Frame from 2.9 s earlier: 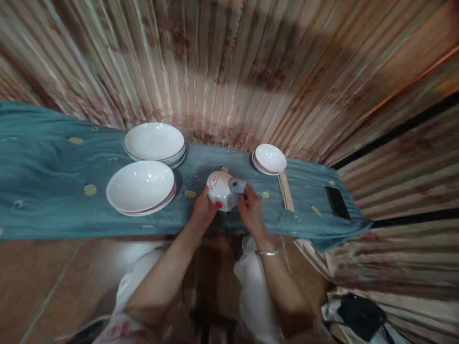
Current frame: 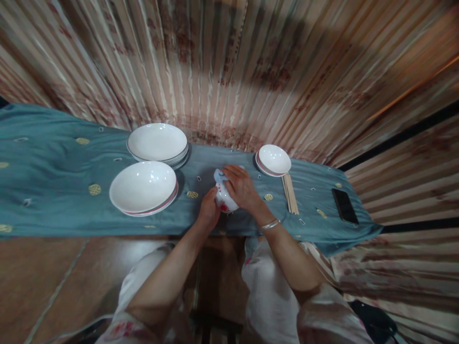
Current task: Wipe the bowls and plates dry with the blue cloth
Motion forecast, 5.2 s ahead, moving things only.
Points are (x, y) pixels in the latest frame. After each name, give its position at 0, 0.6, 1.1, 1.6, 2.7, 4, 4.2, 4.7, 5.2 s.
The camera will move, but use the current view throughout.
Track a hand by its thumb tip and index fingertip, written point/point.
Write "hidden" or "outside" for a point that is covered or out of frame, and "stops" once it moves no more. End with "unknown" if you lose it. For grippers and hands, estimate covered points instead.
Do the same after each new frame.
white bowl with red pattern: (227, 193) (232, 192) (231, 192) (230, 187) (236, 186) (249, 198) (253, 196) (286, 166) (280, 154)
blue cloth: (220, 178) (247, 172) (254, 188) (243, 202) (246, 209) (255, 230) (263, 230) (295, 199) (292, 178)
left hand: (217, 187)/(222, 185) (217, 188)/(222, 185) (215, 186)/(223, 180) (216, 182)/(221, 183) (236, 198)/(242, 201) (237, 198)/(232, 181) (236, 195)/(233, 184) (263, 171)/(264, 162) (262, 157)/(265, 149)
right hand: (226, 180)/(218, 172) (243, 176)/(241, 181) (250, 191)/(245, 194) (240, 206)/(237, 210) (245, 201)/(238, 198) (258, 207)/(263, 221) (265, 206)/(271, 221) (296, 181)/(296, 192) (289, 161)/(295, 170)

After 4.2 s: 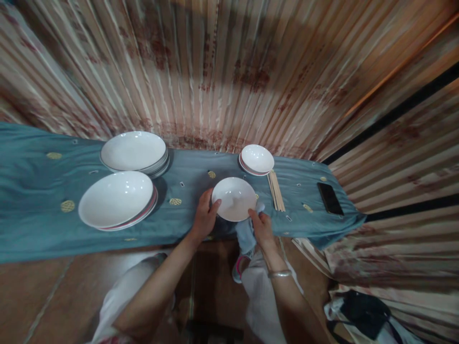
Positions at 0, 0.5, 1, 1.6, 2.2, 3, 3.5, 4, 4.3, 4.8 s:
white bowl with red pattern: (234, 199) (263, 167) (260, 155) (259, 156) stops
white bowl: (116, 199) (116, 199) (116, 199) (116, 199) (116, 199) (116, 199) (115, 200) (109, 194) (182, 184) (216, 189)
blue cloth: (247, 232) (277, 198) (275, 177) (275, 176) (280, 180) (175, 212) (163, 213) (169, 214) (219, 213) (237, 214)
left hand: (219, 199)/(217, 188) (243, 173)/(244, 164) (245, 159)/(247, 151) (243, 160)/(246, 152) (245, 165)/(243, 153) unknown
right hand: (249, 208)/(255, 222) (277, 180)/(278, 191) (271, 160)/(278, 169) (270, 161)/(273, 168) (276, 164)/(280, 170) (166, 194)/(166, 191) (144, 198)/(148, 197) (152, 191)/(152, 190) (211, 188)/(207, 182) (233, 195)/(231, 197)

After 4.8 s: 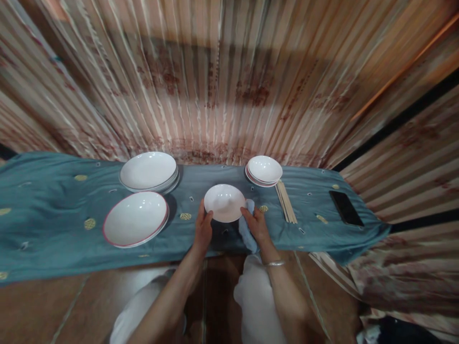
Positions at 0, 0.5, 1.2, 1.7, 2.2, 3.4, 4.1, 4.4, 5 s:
blue cloth: (247, 227) (256, 210) (217, 214) (214, 196) (233, 196) (207, 203) (222, 189) (230, 190) (243, 203)
right hand: (242, 208)/(240, 209) (259, 199)/(255, 195) (222, 218)/(211, 212) (217, 207)/(208, 196) (228, 205)/(227, 205) (212, 208)/(203, 206) (225, 189)/(221, 190) (233, 190)/(230, 190) (246, 206)/(243, 210)

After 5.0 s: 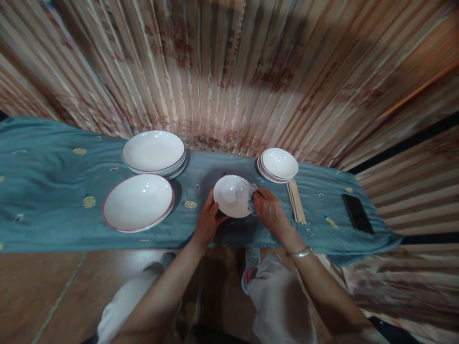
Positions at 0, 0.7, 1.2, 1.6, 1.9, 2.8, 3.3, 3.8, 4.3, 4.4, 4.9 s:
blue cloth: (252, 197) (234, 217) (218, 203) (214, 192) (219, 191) (230, 198) (223, 204) (217, 189) (231, 183) (234, 184) (247, 192)
left hand: (222, 201)/(216, 187) (219, 199)/(218, 187) (214, 197)/(217, 188) (212, 196)/(220, 192) (222, 200)/(217, 187) (222, 202)/(218, 187) (222, 201)/(218, 188) (223, 202)/(218, 187) stops
right hand: (255, 200)/(251, 204) (238, 218)/(233, 218) (219, 209)/(214, 208) (215, 197)/(212, 195) (222, 191)/(216, 187) (231, 204)/(232, 207) (222, 201)/(218, 204) (220, 188)/(214, 186) (235, 179)/(231, 180) (238, 179)/(235, 181) (249, 187)/(245, 190)

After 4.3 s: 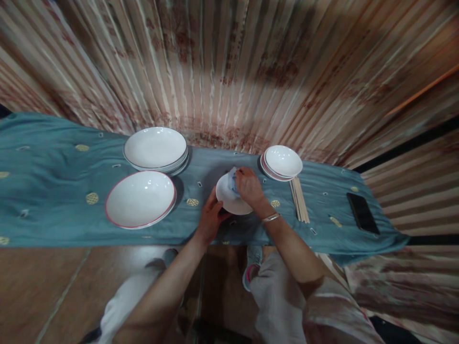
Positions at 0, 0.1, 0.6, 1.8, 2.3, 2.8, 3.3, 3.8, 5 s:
blue cloth: (233, 181) (236, 181) (250, 190) (222, 205) (215, 193) (228, 191) (238, 197) (228, 201) (234, 201)
left hand: (226, 201)/(220, 185) (226, 201)/(220, 185) (227, 201)/(222, 184) (213, 192)/(221, 185) (210, 192)/(222, 189) (227, 203)/(220, 187) stops
right hand: (238, 177)/(233, 178) (241, 177)/(237, 179) (252, 185)/(248, 188) (224, 210)/(218, 210) (218, 193)/(214, 193) (231, 188)/(226, 188) (242, 196)/(240, 199) (232, 204)/(228, 207) (238, 202)/(237, 207)

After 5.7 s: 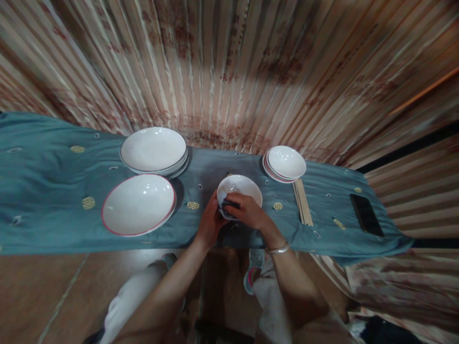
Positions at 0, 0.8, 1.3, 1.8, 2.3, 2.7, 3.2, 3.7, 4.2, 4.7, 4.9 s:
blue cloth: (227, 207) (231, 185) (239, 187) (235, 204) (226, 204) (221, 191) (236, 187) (250, 195) (245, 218) (225, 211) (224, 207)
right hand: (225, 208)/(224, 211) (232, 194)/(227, 184) (242, 195)/(240, 192) (237, 203)/(240, 205) (227, 208)/(226, 212) (223, 196)/(215, 191) (241, 184)/(237, 177) (255, 194)/(251, 194) (245, 217)/(243, 216) (224, 209)/(224, 211) (222, 202)/(221, 202)

